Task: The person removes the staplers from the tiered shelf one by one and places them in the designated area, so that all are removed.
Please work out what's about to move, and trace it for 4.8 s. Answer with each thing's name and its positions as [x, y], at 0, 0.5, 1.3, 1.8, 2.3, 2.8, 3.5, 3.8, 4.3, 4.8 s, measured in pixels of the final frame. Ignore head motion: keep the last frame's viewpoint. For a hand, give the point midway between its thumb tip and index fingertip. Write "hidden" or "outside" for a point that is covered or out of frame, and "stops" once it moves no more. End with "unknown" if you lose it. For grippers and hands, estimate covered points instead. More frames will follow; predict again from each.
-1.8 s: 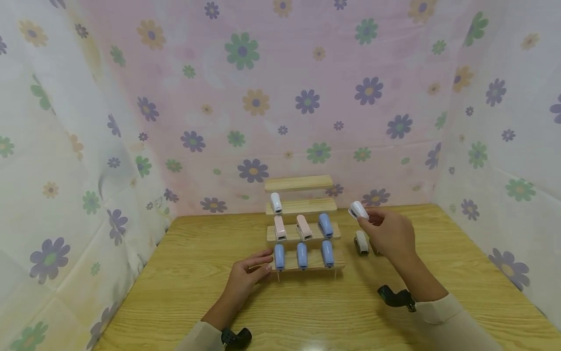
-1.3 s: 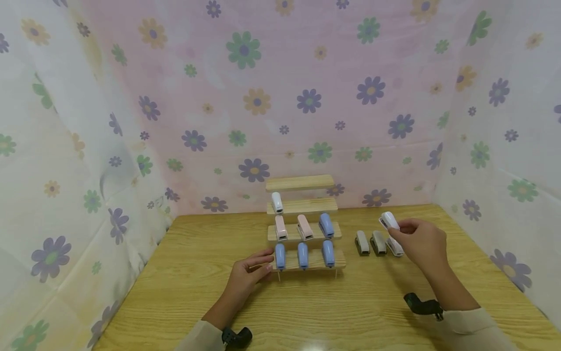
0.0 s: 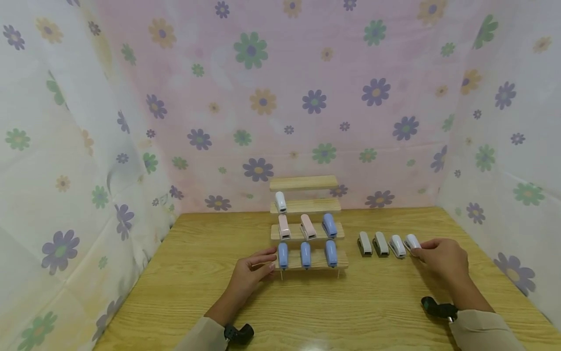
right hand: [422, 251] [422, 253] [424, 249] [405, 234] [374, 216] [346, 203] [313, 203] [299, 201] [289, 201] [285, 203]

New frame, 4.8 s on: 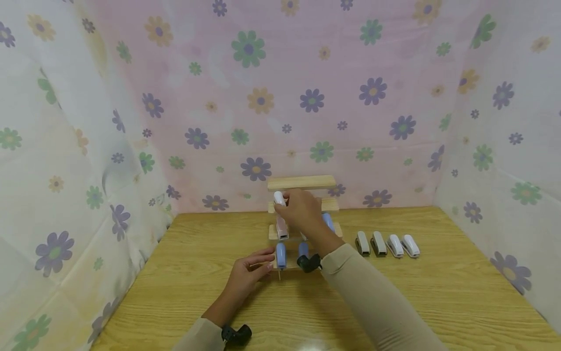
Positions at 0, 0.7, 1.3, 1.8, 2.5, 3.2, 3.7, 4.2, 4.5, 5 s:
white mini stapler: [280, 201] [283, 200] [302, 204] [325, 206] [366, 216] [411, 225] [434, 232] [440, 243] [437, 245] [427, 243]
right hand: [283, 203] [288, 201] [307, 206] [331, 210] [373, 219] [418, 227] [445, 235] [451, 245] [447, 248] [438, 248]

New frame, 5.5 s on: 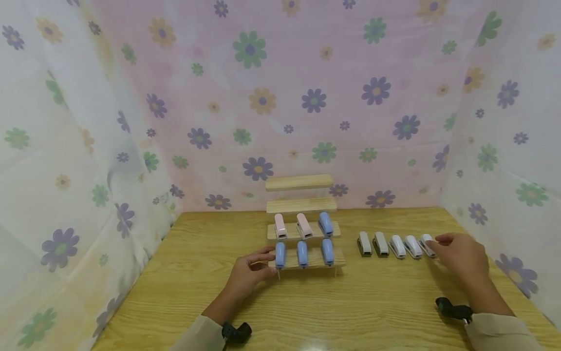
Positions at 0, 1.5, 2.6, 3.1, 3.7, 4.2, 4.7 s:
blue mini stapler: [325, 224] [325, 224] [326, 223] [331, 224] [351, 236] [359, 252] [360, 261]
right hand: [438, 242] [337, 215] [329, 221] [336, 223] [356, 234] [365, 251] [367, 261]

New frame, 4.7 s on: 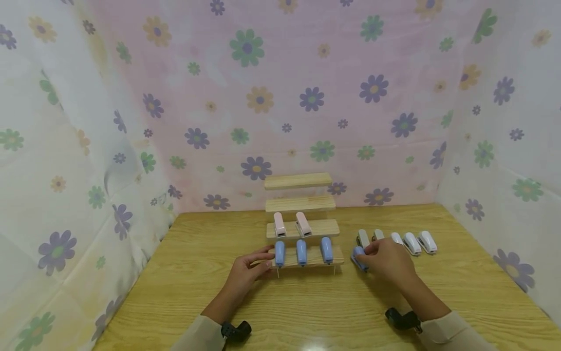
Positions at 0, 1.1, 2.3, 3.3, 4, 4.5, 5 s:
right hand: [366, 259] [361, 263] [358, 250] [326, 226] [307, 224] [304, 229] [310, 229]

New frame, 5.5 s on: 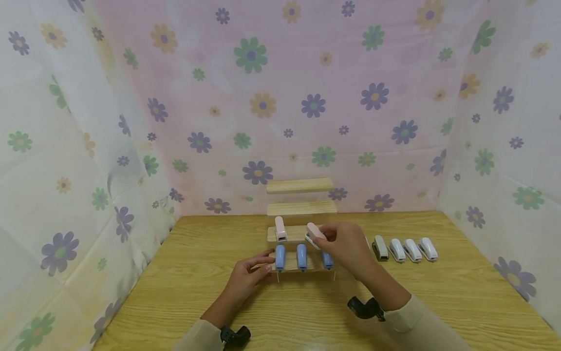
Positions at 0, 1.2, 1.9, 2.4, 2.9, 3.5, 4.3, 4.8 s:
pink mini stapler: [316, 235] [369, 249] [374, 264] [374, 266] stops
right hand: [320, 237] [376, 253] [380, 269] [380, 272] [380, 273] [380, 272] [373, 256] [343, 235]

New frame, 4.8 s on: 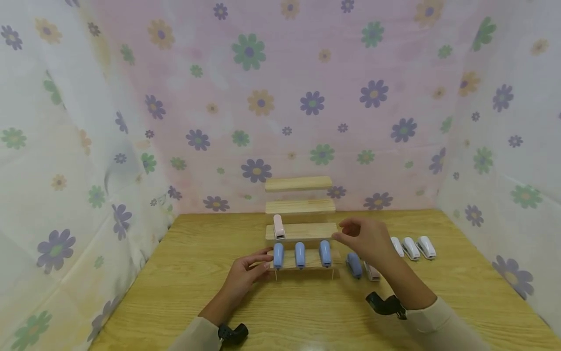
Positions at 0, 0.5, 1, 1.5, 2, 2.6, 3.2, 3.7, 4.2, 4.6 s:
pink mini stapler: [279, 227] [279, 227] [279, 227] [278, 226] [279, 226] [278, 226] [293, 231] [314, 237] [339, 243] [360, 245]
right hand: [341, 233] [310, 225] [290, 227] [278, 226] [279, 226] [279, 226] [295, 230] [317, 238] [341, 242] [362, 245]

